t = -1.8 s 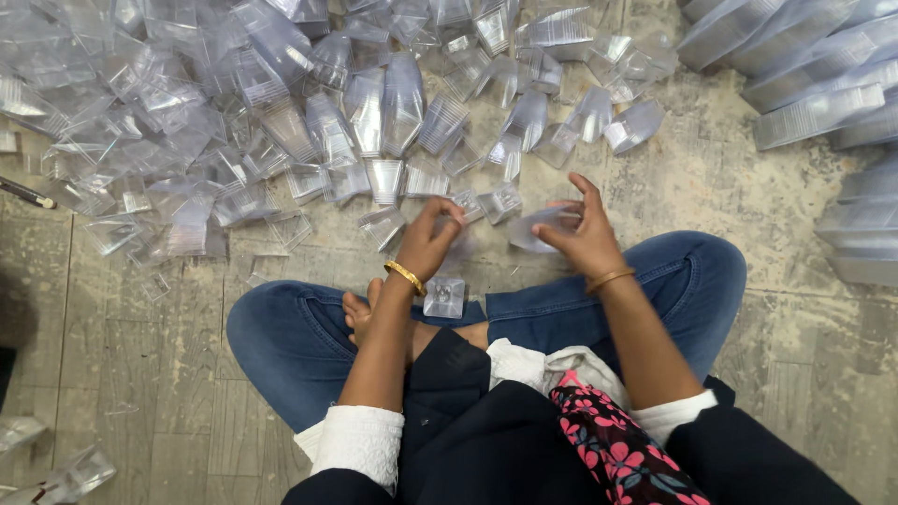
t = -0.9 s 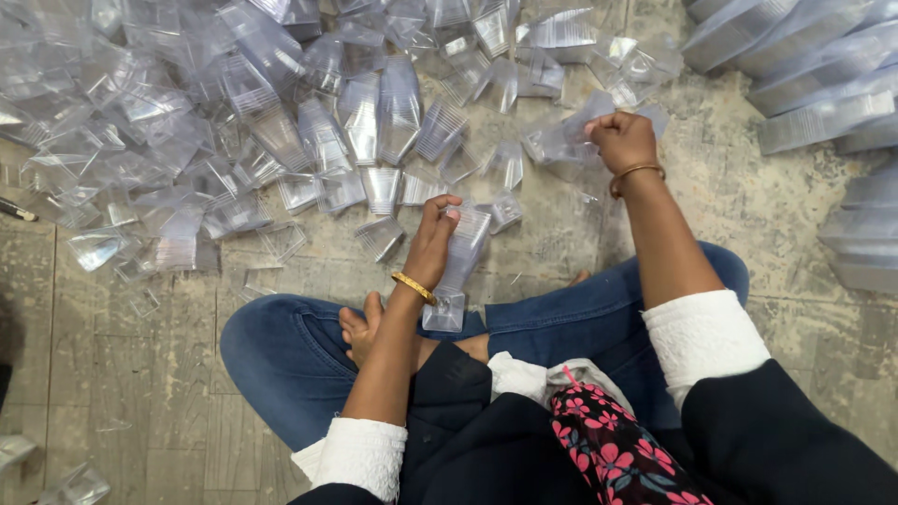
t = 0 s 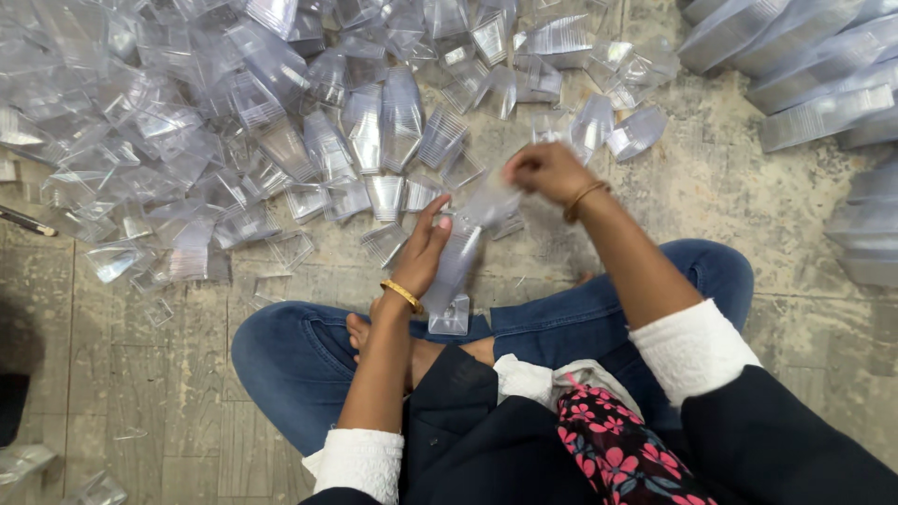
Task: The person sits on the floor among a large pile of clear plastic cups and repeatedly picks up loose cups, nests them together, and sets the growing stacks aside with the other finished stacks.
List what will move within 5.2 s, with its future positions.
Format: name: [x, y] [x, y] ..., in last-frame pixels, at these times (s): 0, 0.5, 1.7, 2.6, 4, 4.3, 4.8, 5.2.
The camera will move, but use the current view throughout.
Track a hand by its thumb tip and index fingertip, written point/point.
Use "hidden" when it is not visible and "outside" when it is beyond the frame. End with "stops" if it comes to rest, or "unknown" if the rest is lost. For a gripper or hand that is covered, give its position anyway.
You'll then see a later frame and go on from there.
stack of clear plastic cups: [453, 264] [446, 257] [743, 157] [818, 146] stops
stack of clear plastic cups: hidden hidden hidden hidden [464, 247] [461, 250] [444, 247] [452, 256]
left hand: [445, 224]/[446, 201] [432, 221]/[426, 199] [375, 218]/[354, 194] [435, 150]/[399, 125] [460, 235]/[458, 199] [457, 236]/[466, 216] [429, 222]/[446, 214] [449, 238]/[433, 229]
right hand: [509, 178]/[503, 173] [484, 162]/[474, 162] [749, 146]/[763, 152] [648, 166]/[684, 132] [489, 247]/[486, 229] [492, 257]/[484, 245] [498, 309]/[498, 299] [481, 284]/[494, 254]

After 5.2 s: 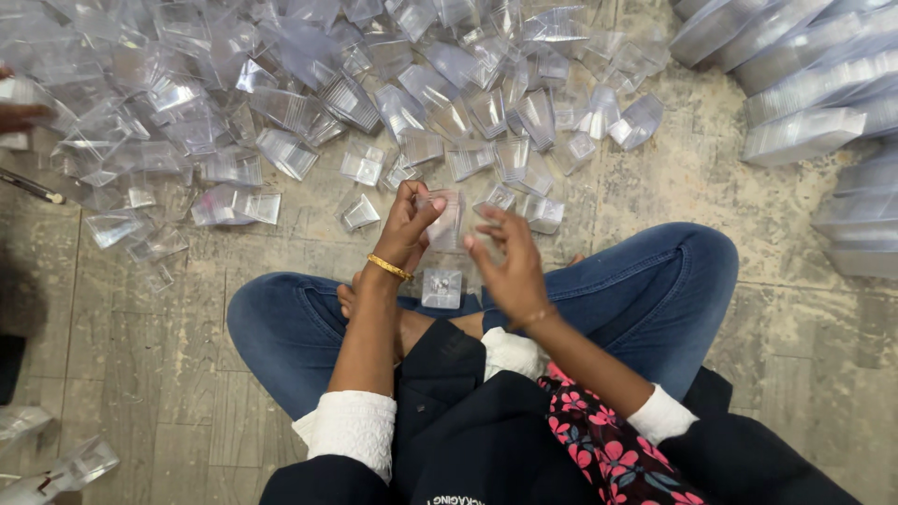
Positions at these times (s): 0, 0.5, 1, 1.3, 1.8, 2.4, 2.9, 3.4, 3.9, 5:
stack of clear plastic cups: [442, 222] [432, 205] [421, 200] [419, 194] [403, 197] [409, 197] [408, 193] [414, 204] [438, 206] [435, 195]
left hand: [439, 204]/[425, 196] [418, 195]/[410, 182] [392, 181]/[400, 180] [397, 178]/[399, 178] [370, 176]/[387, 164] [385, 174]/[400, 163] [383, 172]/[398, 157] [401, 172]/[410, 162] [429, 181]/[439, 171] [414, 156]/[437, 152]
right hand: [469, 247]/[481, 219] [459, 307]/[452, 252] [482, 193]/[483, 176] [457, 161]/[473, 141] [474, 195]/[475, 190] [575, 186]/[578, 182] [477, 231]/[468, 220] [490, 205]/[488, 182] [498, 169]/[498, 147] [466, 156]/[463, 157]

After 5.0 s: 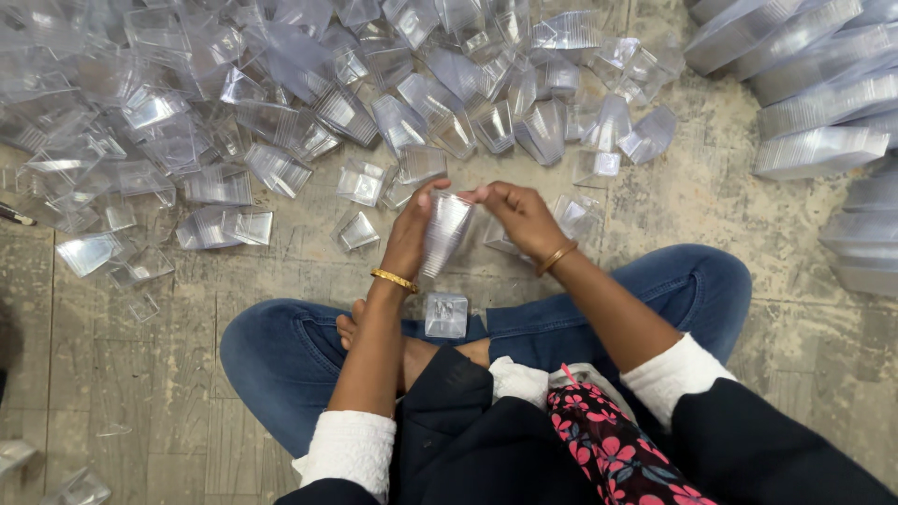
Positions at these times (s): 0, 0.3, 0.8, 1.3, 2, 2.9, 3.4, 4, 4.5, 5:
stack of clear plastic cups: [445, 231] [436, 239] [440, 247] [454, 280] [436, 251] [449, 256] [458, 258] [800, 151] [885, 122] [885, 122]
short stack of clear plastic cups: [544, 130] [539, 137] [537, 182] [512, 231] hidden hidden hidden hidden hidden hidden
short stack of clear plastic cups: [648, 135] [648, 135] [648, 135] [648, 135] [648, 135] [648, 135] [648, 135] [648, 135] [648, 135] [597, 176]
left hand: [423, 194]/[446, 184] [409, 197]/[427, 200] [412, 198]/[430, 206] [459, 231]/[477, 214] [429, 204]/[438, 195] [423, 205]/[460, 198] [427, 208]/[458, 188] [402, 189]/[393, 161] [412, 211]/[386, 161] [480, 205]/[449, 160]
right hand: [478, 191]/[474, 189] [534, 159]/[545, 119] [539, 207]/[552, 161] [533, 269]/[523, 202] [529, 207]/[534, 156] [585, 155]/[586, 148] [495, 272]/[457, 234] [767, 142]/[777, 142] [740, 94]/[740, 105] [635, 129]/[634, 115]

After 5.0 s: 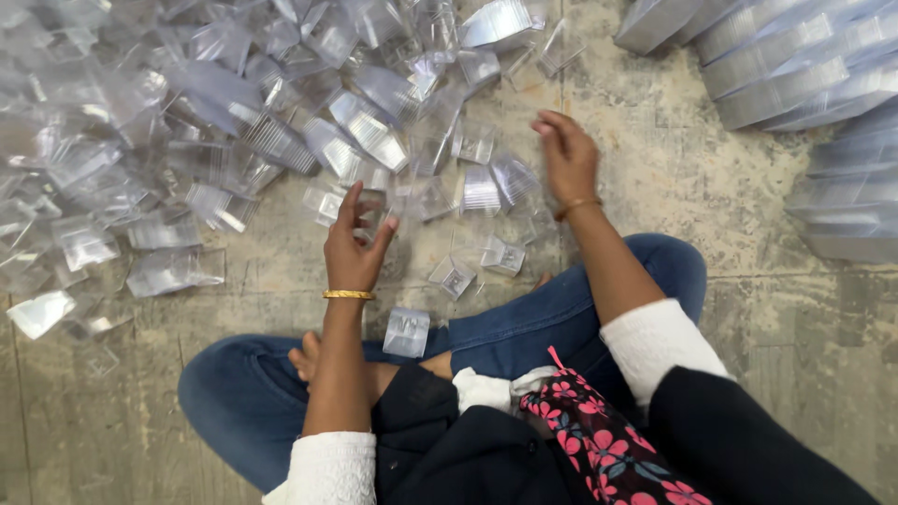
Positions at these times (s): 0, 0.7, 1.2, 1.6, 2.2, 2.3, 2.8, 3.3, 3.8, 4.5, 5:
stack of clear plastic cups: [370, 213] [415, 261] [384, 246] [382, 260] [425, 278] [419, 282] [393, 261] [331, 237] [363, 267] [384, 270] [388, 273]
short stack of clear plastic cups: [515, 178] [504, 190] [504, 190] [504, 190] [504, 190] [504, 190] [504, 190] [504, 190] [501, 190] [497, 188] [520, 191]
left hand: [395, 224]/[356, 182] [401, 252]/[399, 235] [379, 242]/[371, 223] [348, 232]/[376, 232] [418, 283]/[412, 230] [417, 290]/[412, 233] [389, 254]/[371, 228] [301, 247]/[293, 203] [323, 240]/[378, 224] [356, 245]/[385, 229] [361, 235]/[383, 234]
right hand: [538, 130]/[536, 116] [442, 264]/[443, 247] [407, 232]/[397, 224] [479, 202]/[480, 190] [449, 243]/[442, 235] [436, 250]/[432, 241] [410, 267]/[415, 235] [409, 353]/[406, 304] [460, 201]/[455, 190] [516, 202]/[504, 188] [542, 171]/[537, 169]

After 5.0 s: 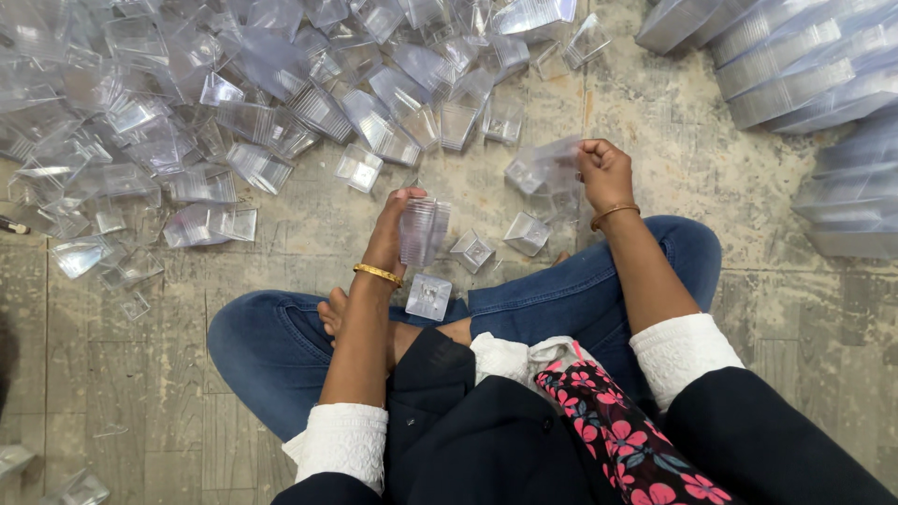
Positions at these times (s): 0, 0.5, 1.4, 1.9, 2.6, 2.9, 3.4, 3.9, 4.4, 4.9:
stack of clear plastic cups: [422, 231] [452, 246] [439, 234] [409, 213] [423, 221] [429, 220] [424, 216] [419, 229] [400, 214] [390, 209]
clear plastic cup: [502, 119] [502, 119] [502, 119] [509, 115] [513, 147] hidden hidden hidden hidden hidden
left hand: [401, 192]/[419, 195] [453, 224]/[463, 195] [429, 201]/[444, 189] [393, 179]/[405, 174] [418, 190]/[424, 179] [418, 193]/[426, 168] [411, 185]/[410, 160] [390, 181]/[418, 183] [373, 174]/[393, 153] [363, 175]/[407, 163]
right hand: [573, 145]/[568, 143] [476, 215]/[471, 215] [465, 195]/[459, 197] [521, 144]/[534, 90] [523, 155]/[527, 132] [445, 165]/[448, 156] [445, 159]/[438, 159] [488, 143]/[484, 138] [439, 255]/[433, 197] [419, 286]/[431, 205]

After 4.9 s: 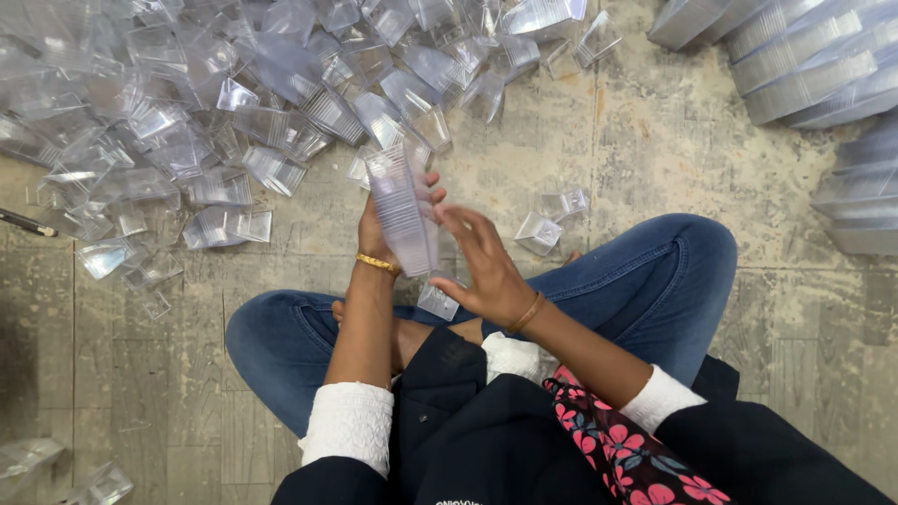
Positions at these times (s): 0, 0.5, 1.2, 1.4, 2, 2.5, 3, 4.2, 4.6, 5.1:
stack of clear plastic cups: [403, 210] [449, 217] [790, 78] [784, 83] stops
short stack of clear plastic cups: hidden hidden hidden hidden hidden [413, 189] [407, 174] [410, 211] [412, 216] [424, 220]
short stack of clear plastic cups: hidden hidden hidden hidden hidden hidden [513, 132] [513, 132] [487, 160] [505, 165]
left hand: [376, 177]/[419, 164] [410, 194]/[447, 193] [282, 190]/[276, 183] [205, 196]/[161, 190] [411, 142]/[384, 109] [371, 283]/[343, 251] [422, 188]/[399, 173] [398, 189]/[399, 183] [402, 192]/[400, 186] [417, 199]/[412, 190]
right hand: [432, 286]/[444, 206] [460, 273]/[470, 185] [835, 51]/[811, 56] [692, 108]/[686, 106] [622, 136]/[624, 122] [469, 192]/[463, 163] [549, 175]/[547, 164] [488, 173]/[484, 164] [476, 183]/[485, 136] [510, 171]/[516, 150]

